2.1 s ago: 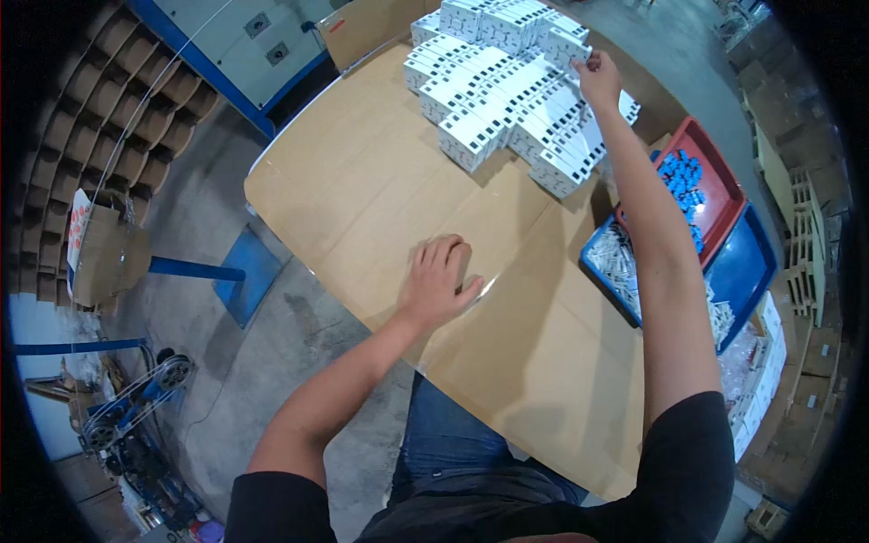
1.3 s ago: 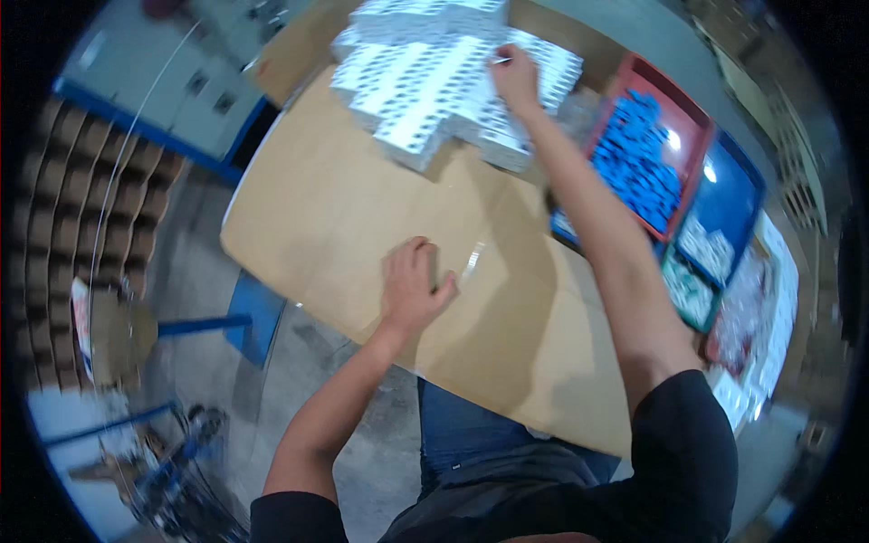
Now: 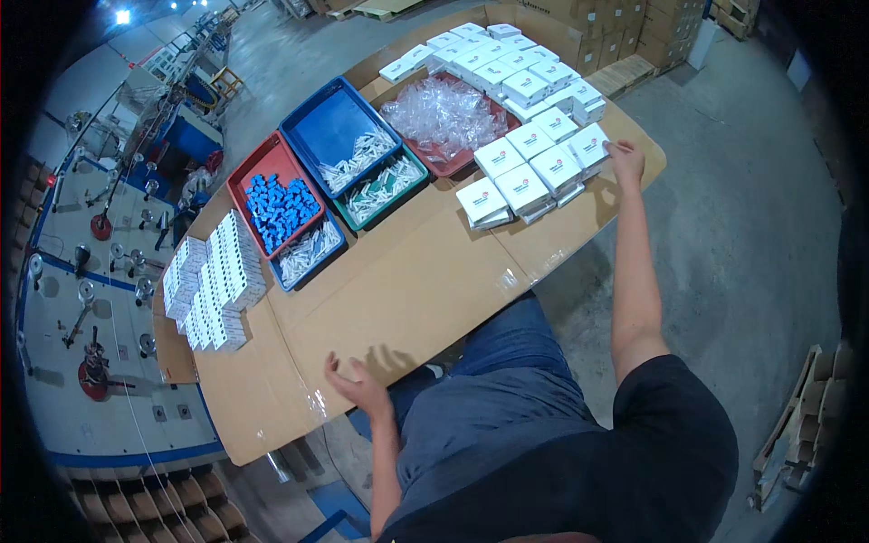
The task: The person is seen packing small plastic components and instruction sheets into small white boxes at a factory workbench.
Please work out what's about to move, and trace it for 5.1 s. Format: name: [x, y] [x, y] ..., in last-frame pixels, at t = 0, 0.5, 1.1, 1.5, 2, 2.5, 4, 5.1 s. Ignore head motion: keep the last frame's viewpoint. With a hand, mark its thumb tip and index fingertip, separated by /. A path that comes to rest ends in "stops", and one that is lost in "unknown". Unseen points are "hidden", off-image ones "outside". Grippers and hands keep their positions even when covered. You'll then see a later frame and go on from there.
white square plastic box base: [593, 159] [583, 170] [446, 303] [426, 308] [420, 316] [391, 336] [386, 324] [366, 316]
white square lid with logo: [588, 144] [575, 162] [449, 302] [424, 308] [410, 295] [436, 296] [427, 272] [427, 272]
left hand: [349, 362]/[327, 357] [400, 321]/[395, 307] [430, 287]/[461, 279] [410, 293]/[436, 281] [395, 309]/[419, 292] [380, 334]/[372, 317] [400, 338]/[357, 321] [424, 265]/[420, 264]
right hand: [600, 145]/[613, 145] [596, 183]/[599, 165] [452, 324]/[446, 281] [426, 331]/[414, 283] [428, 294]/[414, 267] [448, 290]/[439, 274] [428, 76]/[426, 73] [423, 256]/[421, 251]

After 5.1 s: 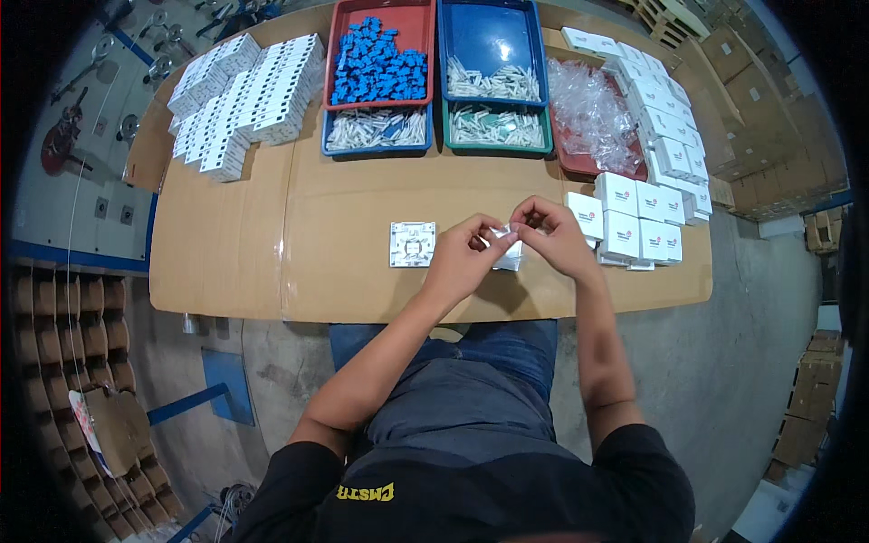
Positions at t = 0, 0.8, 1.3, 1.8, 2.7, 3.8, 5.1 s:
small clear plastic bag: [504, 233] [451, 246] [457, 247] [459, 275] [460, 252] [438, 266] [435, 279]
left hand: [507, 241]/[500, 233] [445, 240]/[442, 246] [450, 264]/[442, 258] [452, 276]/[448, 266] [457, 270]/[457, 270] [418, 251]/[428, 248] [443, 294]/[438, 261]
right hand: [512, 231]/[511, 224] [459, 262]/[454, 259] [467, 260]/[461, 260] [462, 264]/[457, 264] [474, 258]/[473, 251] [455, 271]/[448, 262] [441, 274]/[444, 267]

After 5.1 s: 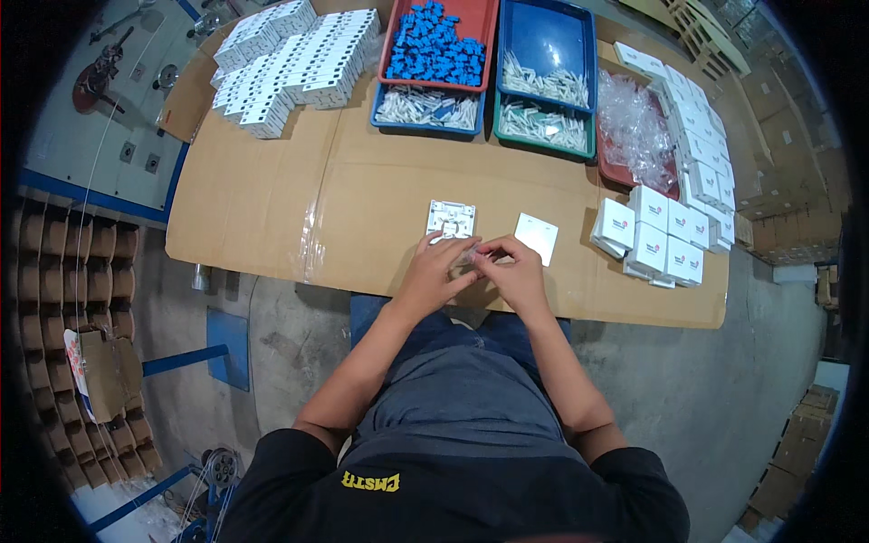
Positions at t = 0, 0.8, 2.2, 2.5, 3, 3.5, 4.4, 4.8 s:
small clear plastic bag: [470, 258] [412, 230] [413, 223] [412, 224] stops
small white plastic piece: hidden hidden [464, 88] [436, 187] [423, 202] hidden hidden hidden
small white plastic piece: hidden hidden hidden hidden hidden hidden [545, 80] [513, 96]
left hand: [475, 274]/[476, 240] [430, 228]/[415, 219] [437, 224]/[415, 210] [436, 228]/[415, 212] [424, 224]/[409, 212] [416, 221]/[404, 213] [426, 225]/[409, 214] [426, 227]/[406, 215]
right hand: [476, 254]/[480, 248] [443, 118]/[445, 115] [458, 90]/[461, 89] [436, 185]/[435, 181] [428, 196]/[433, 198] [546, 76]/[547, 75] [544, 85]/[544, 78] [512, 95]/[514, 93]

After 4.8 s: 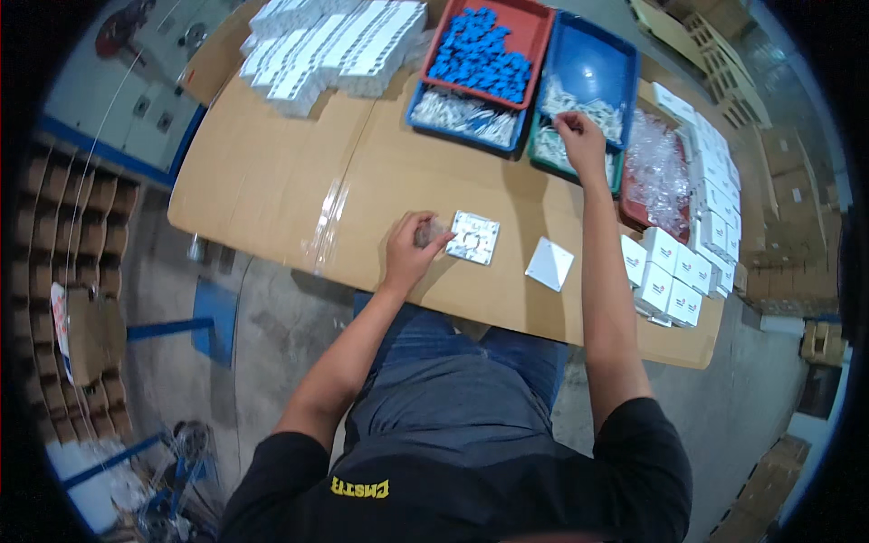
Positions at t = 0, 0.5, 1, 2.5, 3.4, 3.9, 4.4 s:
small white plastic piece: [554, 121] [443, 227] hidden hidden hidden hidden hidden
small white plastic piece: hidden hidden [585, 161] [475, 196] hidden hidden hidden
small white plastic piece: hidden hidden hidden hidden hidden [462, 187] [441, 215]
left hand: [450, 236]/[431, 220] [455, 240]/[442, 219] [431, 223]/[430, 217] [439, 228]/[429, 210] [450, 232]/[438, 214] stops
right hand: [554, 119]/[556, 117] [452, 227]/[449, 220] [583, 156]/[583, 154] [476, 199]/[474, 196] [496, 135]/[497, 132] [469, 189]/[471, 189] [450, 216]/[453, 214]

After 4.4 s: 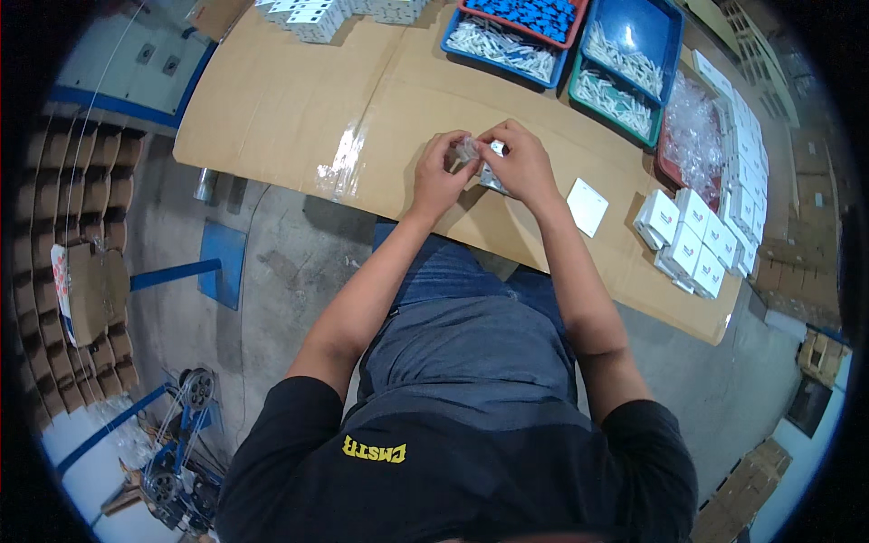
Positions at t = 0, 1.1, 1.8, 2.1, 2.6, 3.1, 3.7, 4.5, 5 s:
small clear plastic bag: [463, 152] [464, 152] [463, 159] [472, 156] [471, 162] [498, 167] [514, 192] [505, 210] [508, 176]
small white plastic piece: hidden hidden [614, 86] [522, 134] [476, 151] hidden hidden hidden hidden
left hand: [477, 162]/[466, 138] [473, 161]/[463, 140] [474, 161]/[462, 139] [484, 164]/[474, 137] [476, 163]/[476, 138] [477, 153]/[492, 147] [501, 183]/[503, 176] [503, 214]/[502, 196] [499, 171]/[501, 161]
right hand: [483, 145]/[485, 144] [626, 109]/[624, 108] [621, 96]/[618, 97] [523, 135]/[521, 128] [485, 153]/[483, 149] [511, 168]/[508, 162] [522, 191]/[519, 187] [514, 207]/[511, 204] [520, 182]/[517, 175]

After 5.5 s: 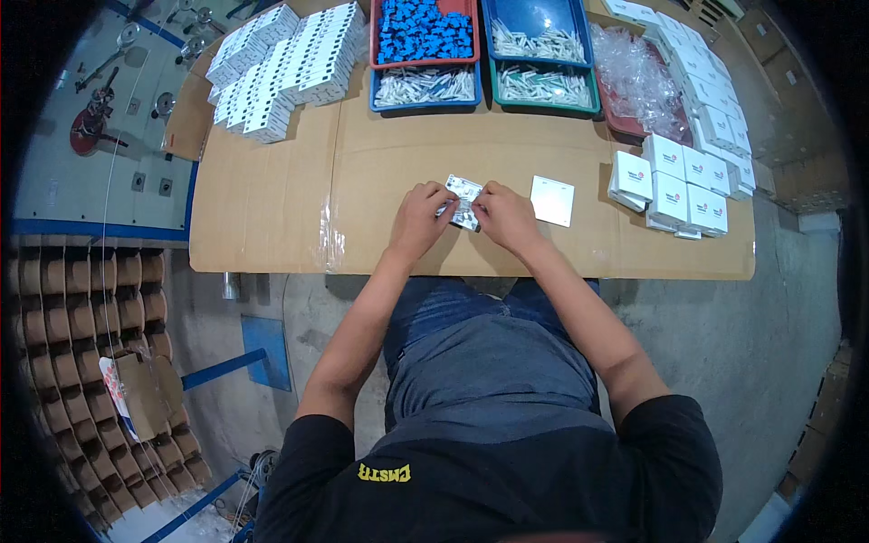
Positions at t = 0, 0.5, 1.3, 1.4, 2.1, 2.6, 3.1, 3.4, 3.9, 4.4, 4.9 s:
small blue plastic connector: hidden hidden [444, 2] [449, 1] [477, 86] [477, 166] [463, 182] [457, 181] [457, 185] stops
left hand: [455, 206]/[451, 200] [459, 218]/[451, 201] [469, 227]/[450, 184] [470, 227]/[452, 184] [467, 225]/[449, 183] [468, 223]/[447, 178] [468, 223]/[445, 178] [468, 223]/[446, 179] [466, 224]/[446, 180] [470, 229]/[448, 171] [477, 221]/[449, 178]
right hand: [478, 212]/[480, 210] [479, 207]/[483, 207] [449, 4]/outside [453, 4]/outside [485, 94]/[476, 73] [478, 178]/[476, 152] [464, 194]/[464, 173] [456, 191]/[459, 177] [458, 199]/[460, 182] [543, 192]/[563, 177] [543, 203]/[555, 188]

